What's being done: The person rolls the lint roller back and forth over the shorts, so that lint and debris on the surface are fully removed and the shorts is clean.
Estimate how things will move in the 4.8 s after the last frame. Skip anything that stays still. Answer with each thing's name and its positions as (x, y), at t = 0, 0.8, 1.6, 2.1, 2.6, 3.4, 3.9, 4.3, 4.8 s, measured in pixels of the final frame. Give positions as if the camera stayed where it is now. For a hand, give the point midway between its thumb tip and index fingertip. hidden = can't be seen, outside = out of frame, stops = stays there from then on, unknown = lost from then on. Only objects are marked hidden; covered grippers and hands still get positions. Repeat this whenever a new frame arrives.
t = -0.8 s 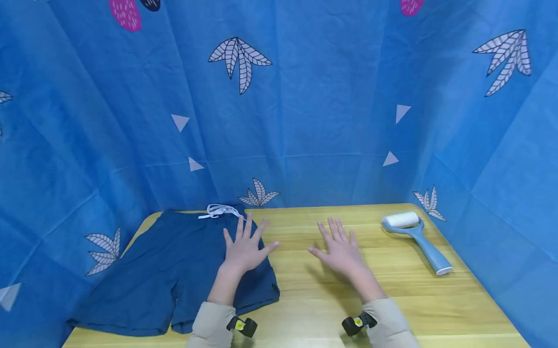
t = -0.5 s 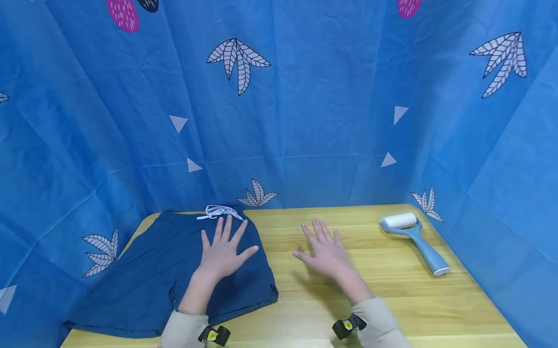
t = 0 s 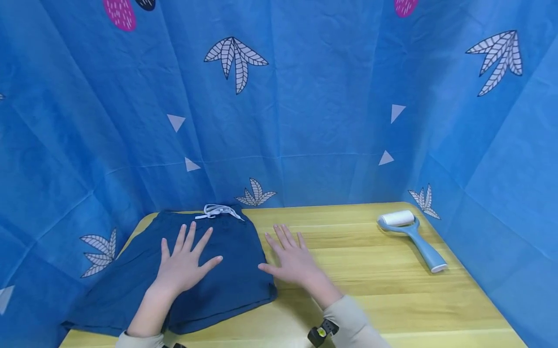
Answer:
blue drawstring shorts: (177, 267) (177, 267) (177, 266) (185, 267) (204, 266) (243, 262) (264, 259) (278, 258) (291, 258)
left hand: (220, 241) (171, 266) (156, 281) (163, 282) (182, 281) (220, 271) unknown
right hand: (264, 247) (219, 273) (217, 278) (225, 277) unknown

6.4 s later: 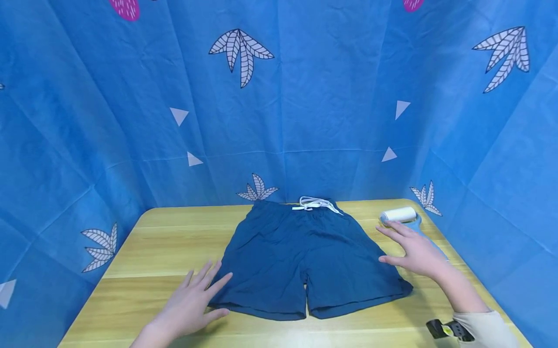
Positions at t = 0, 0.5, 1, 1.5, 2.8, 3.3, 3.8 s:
blue-handled lint roller: (412, 224) (412, 224) (412, 224) (415, 230) (384, 197) (335, 198) (293, 211)
left hand: (234, 289) (229, 311) (227, 315) (227, 314) (222, 315) stops
right hand: (377, 241) (407, 233) (421, 238) (421, 238) (399, 207) (353, 203) (310, 209)

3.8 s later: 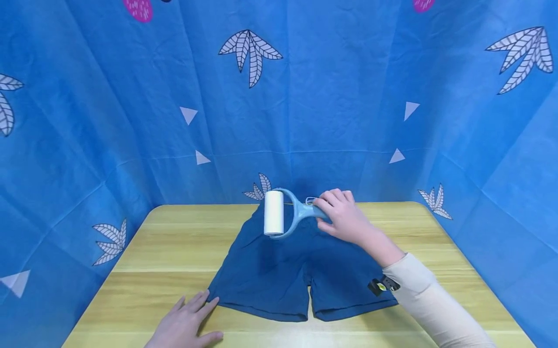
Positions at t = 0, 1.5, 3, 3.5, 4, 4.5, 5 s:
blue-handled lint roller: (299, 211) (232, 258) (291, 217) (290, 203) (262, 220) (252, 229) (282, 210)
right hand: (317, 210) (240, 241) (300, 210) (301, 197) (272, 211) (263, 218) (292, 205)

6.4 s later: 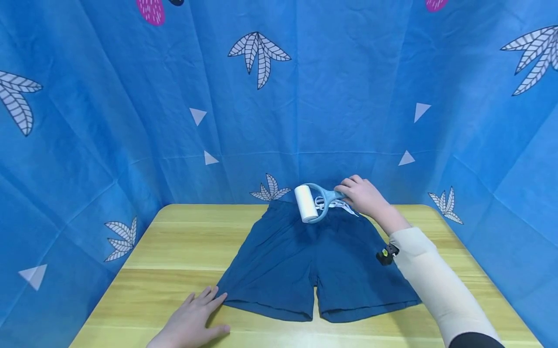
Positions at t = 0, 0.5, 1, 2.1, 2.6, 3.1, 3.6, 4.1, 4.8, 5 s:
blue-handled lint roller: (327, 197) (292, 228) (266, 269) (340, 273) (353, 267) (345, 232) (312, 215) (289, 212) (309, 215) (329, 214)
right hand: (339, 195) (306, 223) (281, 262) (354, 271) (366, 266) (359, 233) (326, 215) (303, 212) (322, 214) (341, 214)

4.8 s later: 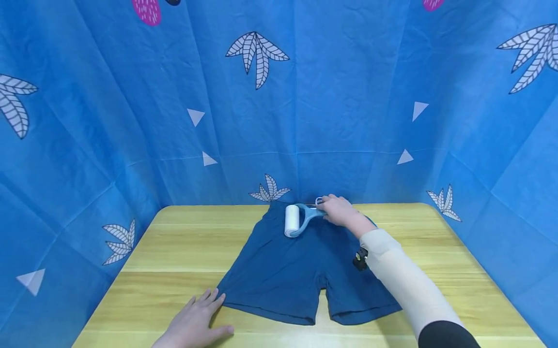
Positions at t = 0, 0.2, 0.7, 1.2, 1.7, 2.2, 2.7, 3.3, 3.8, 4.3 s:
blue-handled lint roller: (309, 215) (328, 214) (374, 216) (399, 219) (415, 215) (399, 211) (351, 220) (325, 239) (346, 240) (394, 243)
right hand: (321, 214) (341, 213) (388, 216) (413, 219) (429, 214) (413, 209) (364, 219) (336, 237) (357, 238) (408, 243)

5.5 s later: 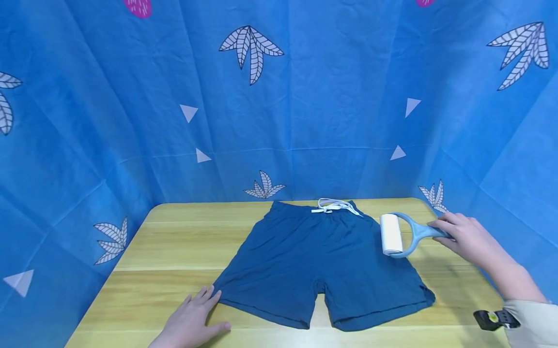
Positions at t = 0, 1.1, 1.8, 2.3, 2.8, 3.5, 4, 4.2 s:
blue-handled lint roller: (417, 231) (339, 264) (381, 269) (426, 276) (466, 282) (454, 269) (395, 271) (371, 282)
right hand: (429, 233) (350, 263) (392, 269) (439, 276) (483, 285) (465, 272) (407, 269) (379, 279)

